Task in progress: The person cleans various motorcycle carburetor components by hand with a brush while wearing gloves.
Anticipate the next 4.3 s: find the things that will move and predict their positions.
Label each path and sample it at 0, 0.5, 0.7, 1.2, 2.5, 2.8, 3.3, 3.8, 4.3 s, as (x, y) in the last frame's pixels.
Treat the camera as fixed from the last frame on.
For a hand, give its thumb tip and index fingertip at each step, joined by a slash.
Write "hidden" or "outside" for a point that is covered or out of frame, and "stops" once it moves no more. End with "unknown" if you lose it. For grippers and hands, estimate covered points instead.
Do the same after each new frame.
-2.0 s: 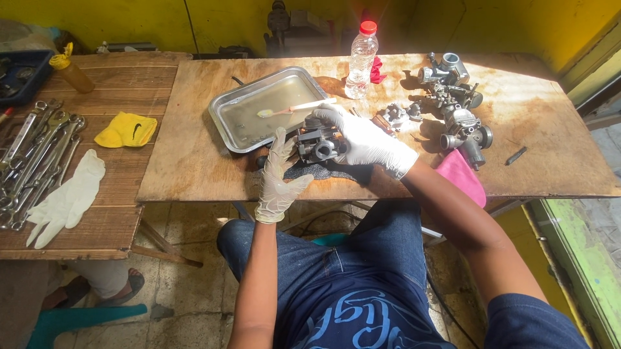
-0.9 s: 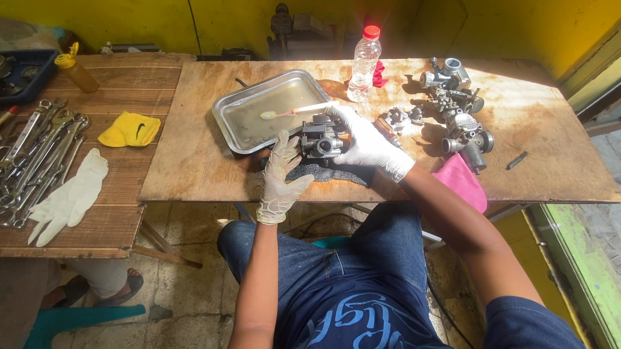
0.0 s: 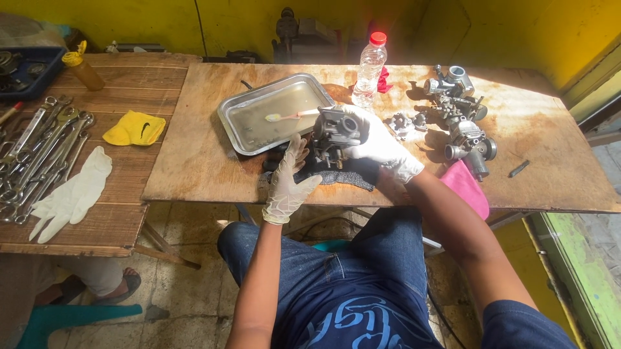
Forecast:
grey metal carburetor body: (337, 138) (342, 150) (344, 152) (344, 151) (351, 149) (347, 147) (330, 152) (329, 153) (324, 159)
left hand: (320, 179)/(297, 134) (324, 177)/(301, 137) (296, 152)/(295, 135) (328, 176)/(305, 137) (326, 176)/(301, 135) (320, 173)/(294, 134) (310, 172)/(291, 134) (318, 177)/(302, 135) (320, 183)/(303, 139)
right hand: (342, 148)/(331, 116) (346, 148)/(335, 116) (354, 153)/(342, 123) (407, 206)/(394, 180) (360, 142)/(342, 122) (360, 137)/(342, 120) (340, 166)/(332, 133) (345, 168)/(331, 131) (348, 155)/(335, 146)

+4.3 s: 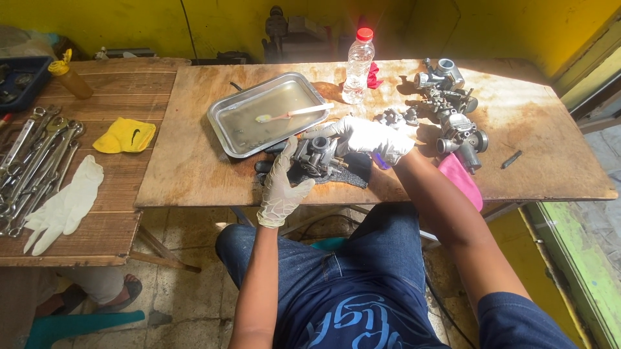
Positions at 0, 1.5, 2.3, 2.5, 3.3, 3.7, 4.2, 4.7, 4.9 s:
grey metal carburetor body: (316, 157) (300, 160) (312, 158) stops
metal carburetor float bowl: (390, 118) (390, 118) (390, 118) (390, 118) (392, 118) (376, 118) (367, 135) (357, 158) (357, 160)
left hand: (313, 182)/(294, 138) (308, 180)/(280, 138) (309, 180)/(293, 142) stops
right hand: (341, 152)/(327, 143) (300, 176)/(285, 137) (382, 120)/(378, 97) (381, 122)/(376, 106) (390, 126)/(388, 116) (374, 119)/(378, 99) (368, 139)/(367, 118) (364, 168)/(366, 155) (367, 164)/(363, 143)

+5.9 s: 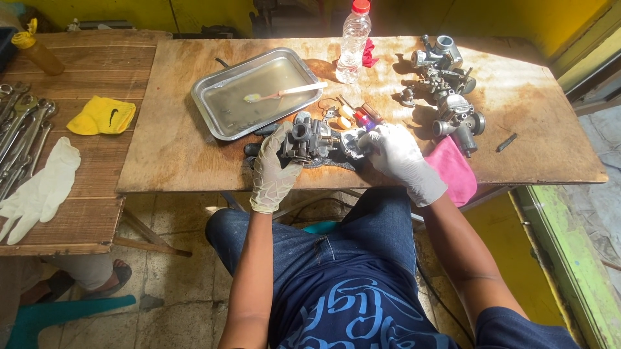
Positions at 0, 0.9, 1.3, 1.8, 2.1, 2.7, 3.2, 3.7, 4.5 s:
thin black rubber gasket ring: (330, 107) (330, 107) (330, 107) (330, 107) (330, 107) (327, 109) (337, 96) (362, 108) (352, 145)
right hand: (371, 153)/(366, 148) (379, 154)/(360, 148) (363, 154)/(366, 135) (351, 142)/(345, 129) (358, 117)/(350, 103) (333, 96)/(335, 84) (343, 84)/(339, 78) (367, 109)/(370, 110) (362, 154)/(368, 145)

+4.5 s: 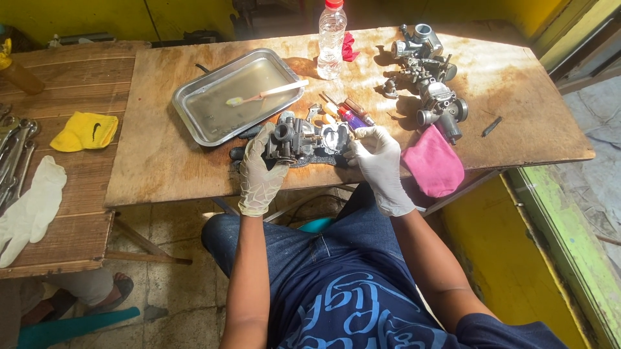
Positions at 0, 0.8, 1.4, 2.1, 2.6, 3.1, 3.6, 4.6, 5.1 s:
thin black rubber gasket ring: (339, 137) (337, 137) (352, 128) (346, 113) (336, 135) (347, 129) (336, 135) stops
right hand: (350, 145)/(355, 136) (343, 150)/(338, 135) (361, 140)/(361, 136) (355, 117)/(355, 116) (348, 141)/(343, 144) (357, 134)/(359, 126) (345, 146)/(342, 147) (343, 152)/(340, 148) (343, 152)/(341, 148)

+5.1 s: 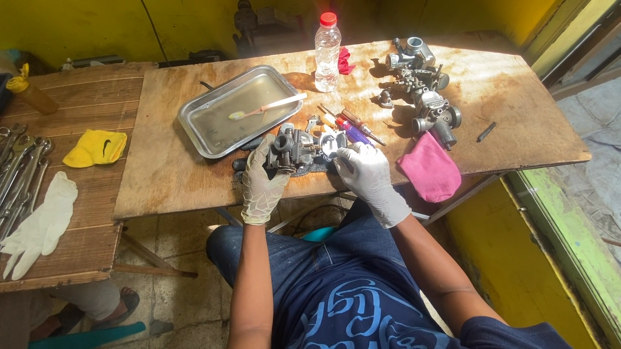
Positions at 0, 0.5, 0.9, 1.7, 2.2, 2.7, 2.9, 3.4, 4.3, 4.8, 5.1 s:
right hand: (342, 161)/(339, 157) (338, 160)/(340, 151) (332, 159)/(332, 155) (336, 163)/(337, 143) (334, 166)/(335, 140) (331, 167)/(334, 139) (331, 168)/(334, 139) (343, 135)/(340, 124) (332, 136)/(338, 131) stops

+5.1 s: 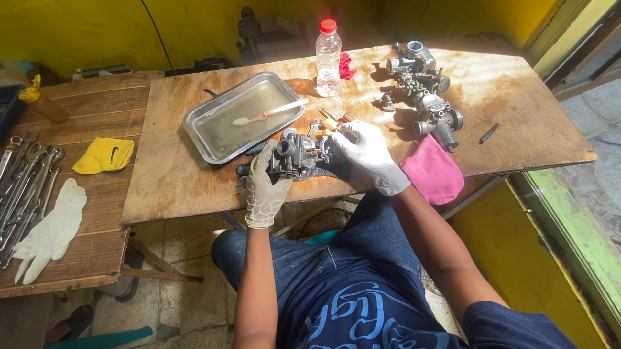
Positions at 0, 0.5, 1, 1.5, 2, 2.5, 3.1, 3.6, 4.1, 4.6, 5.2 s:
right hand: (336, 137)/(339, 135) (336, 158)/(337, 153) (325, 161)/(330, 155) (326, 161)/(330, 154) (332, 158)/(329, 156) (330, 157)/(325, 152) (334, 158)/(328, 138) (341, 151)/(335, 134) (347, 144)/(350, 145) (346, 141)/(352, 145) (339, 142)/(347, 149)

